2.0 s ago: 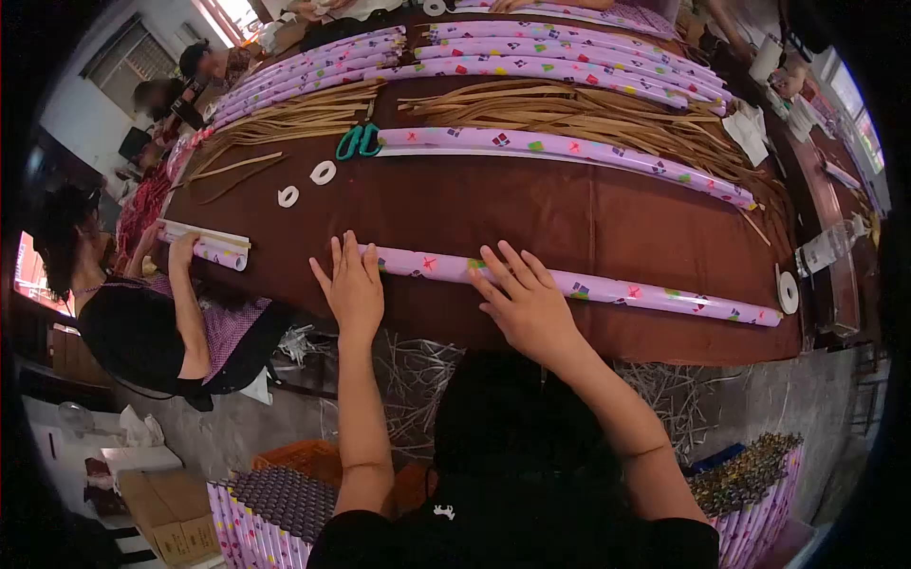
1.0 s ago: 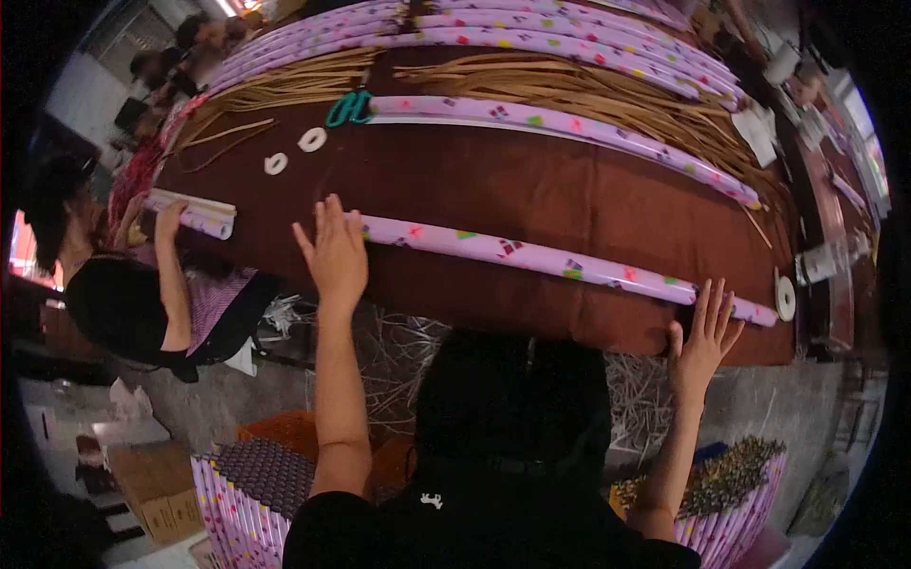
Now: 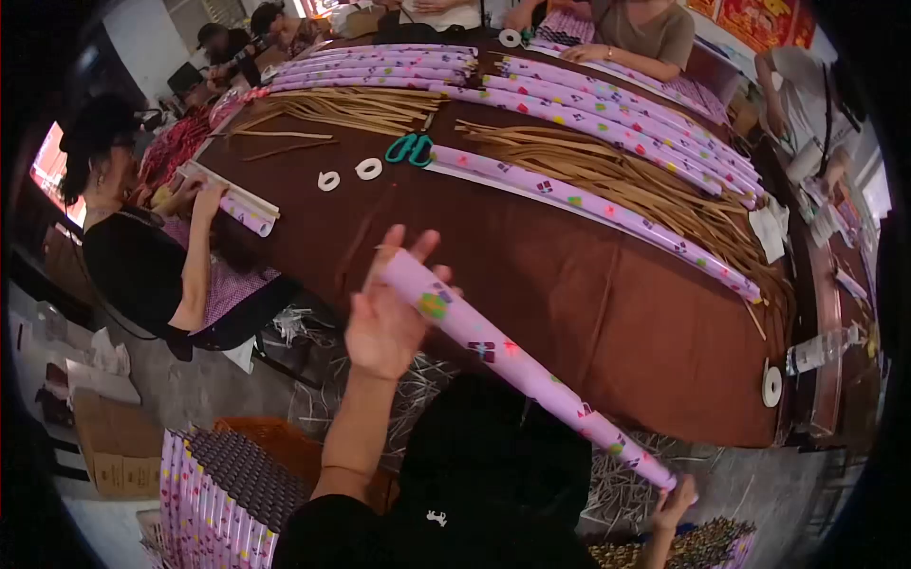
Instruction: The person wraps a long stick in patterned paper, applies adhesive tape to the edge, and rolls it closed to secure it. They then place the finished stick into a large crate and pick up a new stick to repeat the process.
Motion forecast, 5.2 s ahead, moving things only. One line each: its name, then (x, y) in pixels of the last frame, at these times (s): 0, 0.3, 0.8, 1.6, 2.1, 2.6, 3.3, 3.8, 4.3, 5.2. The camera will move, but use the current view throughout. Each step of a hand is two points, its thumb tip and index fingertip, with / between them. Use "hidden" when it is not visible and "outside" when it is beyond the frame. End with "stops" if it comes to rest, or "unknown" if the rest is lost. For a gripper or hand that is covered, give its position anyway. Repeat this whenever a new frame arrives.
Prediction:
long stick wrapped in purple patterned paper: (538, 384) (569, 400) (515, 368) (596, 286) (599, 300) (594, 292) (634, 294) (780, 344) (748, 547) outside
left hand: (348, 289)/(398, 226) (534, 370)/(549, 306) (439, 262)/(451, 213) outside/(79, 445) (401, 499)/(342, 308) (392, 469)/(369, 328) (406, 492)/(413, 430) (678, 476)/(725, 451) (788, 342)/(794, 358) (777, 309)/(763, 323)
right hand: (660, 488)/(678, 473) (602, 494)/(611, 484) (585, 501)/(595, 488) (567, 502)/(576, 498) (570, 510)/(571, 504) (573, 505)/(575, 500) (577, 503)/(577, 505) (626, 489)/(621, 493) (703, 523)/(693, 518) outside

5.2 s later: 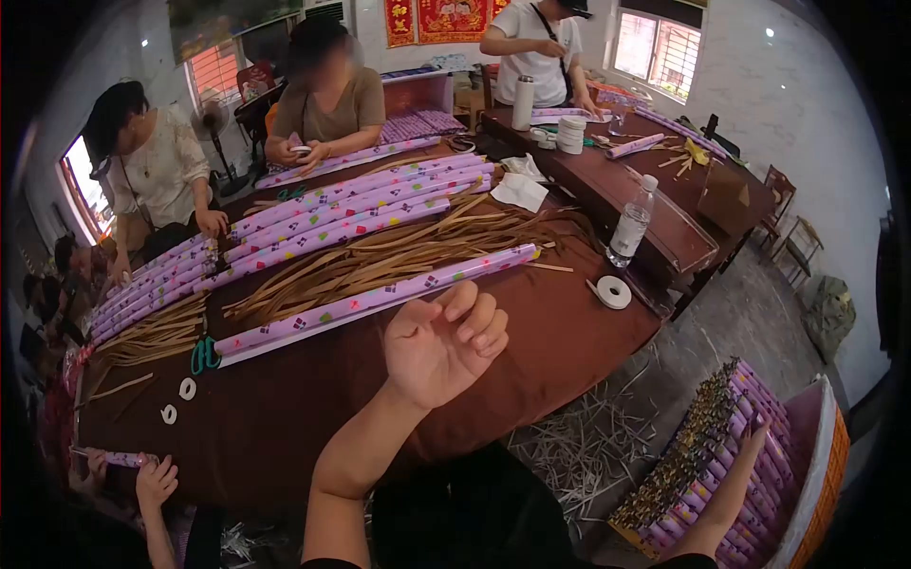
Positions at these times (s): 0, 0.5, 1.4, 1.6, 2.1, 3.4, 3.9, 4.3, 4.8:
long stick in purple patterned paper with loose flap: (387, 296) (387, 296) (351, 306) (350, 309) (344, 356) (440, 431) (453, 418) (468, 409) (467, 409)
left hand: (437, 303)/(441, 322) (408, 333)/(401, 308) (360, 318)/(361, 305) (355, 323)/(357, 312) (334, 353)/(324, 355) (384, 439)/(390, 413) (410, 447)/(411, 417) (409, 451)/(396, 426) (417, 443)/(404, 425)
right hand: (775, 415)/(763, 419) (760, 423)/(776, 429) (403, 290)/(401, 284) (402, 303)/(395, 286) (389, 375)/(386, 351) (419, 451)/(429, 422) (442, 437)/(440, 411) (468, 426)/(465, 401) (607, 291)/(620, 285)

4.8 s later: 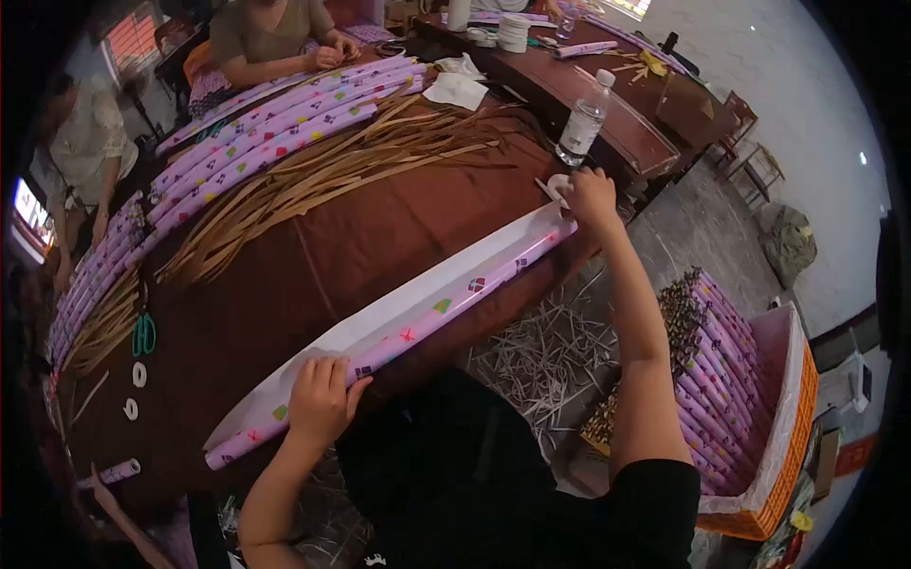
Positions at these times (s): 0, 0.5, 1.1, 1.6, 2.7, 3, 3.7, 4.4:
long stick in purple patterned paper with loose flap: (413, 334) (344, 374) (338, 372) (306, 397) (331, 383) stops
large white tape roll: (562, 188) (583, 180) (257, 389) (257, 404) (259, 387) (263, 389) (244, 367) (280, 354)
left hand: (365, 381)/(347, 363) (366, 381)/(340, 371) (367, 384)/(341, 361) (233, 423)/(221, 418) (204, 433)/(184, 433) (204, 429)/(184, 431) (202, 427)/(184, 430) (199, 422)/(183, 427)
right hand: (560, 190)/(574, 184) (568, 177)/(570, 181) (233, 373)/(237, 395) (254, 413)/(261, 411) (254, 410)/(246, 402) (258, 405)/(247, 394) (232, 380)/(229, 365) (275, 372)/(270, 375)

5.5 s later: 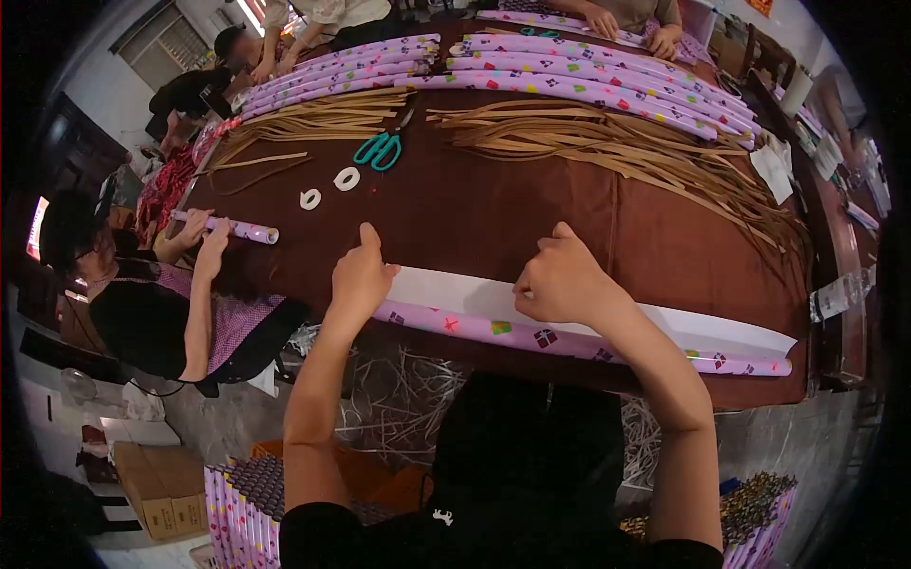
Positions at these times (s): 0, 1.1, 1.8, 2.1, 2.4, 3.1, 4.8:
long stick in purple patterned paper with loose flap: (574, 344) (579, 343) (593, 348) (596, 348) (591, 346) (587, 345) (631, 351)
large white tape roll: (534, 294) (558, 290) (709, 323) (700, 323) (692, 321) (686, 318) (767, 336)
left hand: (394, 267)/(373, 249) (511, 320)/(504, 295) (511, 318)/(503, 290) (511, 319)/(504, 291) (496, 315)/(495, 288) (516, 314)/(511, 285) (656, 347)/(655, 312)
right hand: (528, 294)/(533, 298) (539, 293)/(542, 251) (682, 316)/(713, 292) (678, 311)/(705, 297) (674, 312)/(705, 293) (670, 310)/(694, 286) (747, 326)/(774, 312)

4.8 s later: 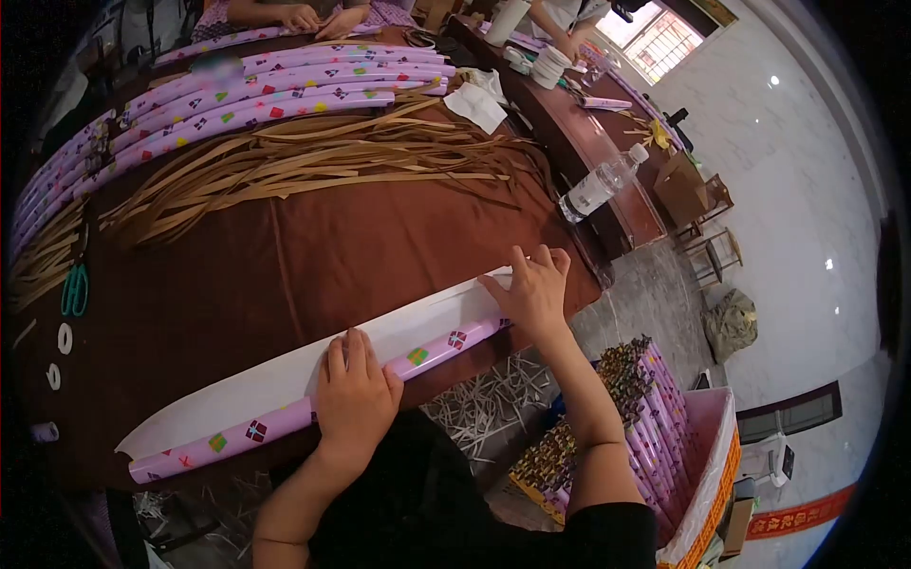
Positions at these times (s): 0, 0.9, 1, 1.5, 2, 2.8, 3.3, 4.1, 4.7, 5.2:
long stick in purple patterned paper with loose flap: (363, 381) (337, 400) (336, 399) (344, 393) (369, 382) (365, 386) (361, 379) (375, 377) stops
large white tape roll: (515, 277) (477, 296) (478, 296) (506, 291) (549, 274) (534, 278) (548, 277) (544, 256) stops
left hand: (382, 368)/(360, 335) (371, 376)/(349, 351) (410, 365)/(391, 345) (462, 344)/(442, 318) (460, 346)/(442, 316) (464, 341)/(447, 330) (502, 279)/(493, 265) (521, 276)/(516, 272) stops
right hand: (486, 280)/(512, 250) (452, 298)/(469, 280) (453, 296)/(470, 278) (483, 306)/(498, 274) (530, 279)/(549, 256) (517, 273)/(527, 257) (531, 281)/(546, 257) (535, 278)/(528, 267) (526, 278)/(527, 268) (529, 281)/(531, 275)

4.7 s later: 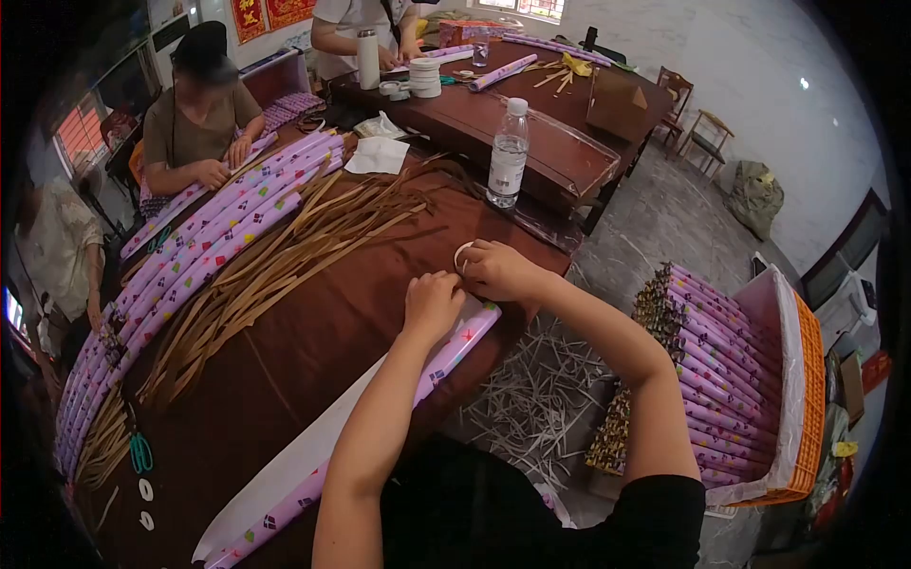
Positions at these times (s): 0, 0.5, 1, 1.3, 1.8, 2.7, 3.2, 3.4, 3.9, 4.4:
long stick in purple patterned paper with loose flap: (374, 434) (373, 435) (362, 452) (359, 454) (359, 452) (334, 468) (335, 459) (328, 460) (339, 454) (328, 467)
left hand: (460, 292)/(454, 288) (460, 288)/(456, 284) (461, 287)/(458, 285) (461, 286)/(459, 283) (463, 284)/(458, 288) (422, 230)/(440, 243) (476, 443)/(458, 426) (337, 479)/(316, 456) (291, 515)/(267, 504) (293, 518)/(266, 500)
right hand: (471, 289)/(467, 279) (474, 290)/(472, 284) (475, 288)/(470, 281) (477, 287)/(465, 282) (479, 273)/(459, 266) (427, 394)/(408, 368) (436, 386)/(417, 369) (436, 379)/(428, 359) (452, 364)/(441, 342) (389, 431)/(366, 413)

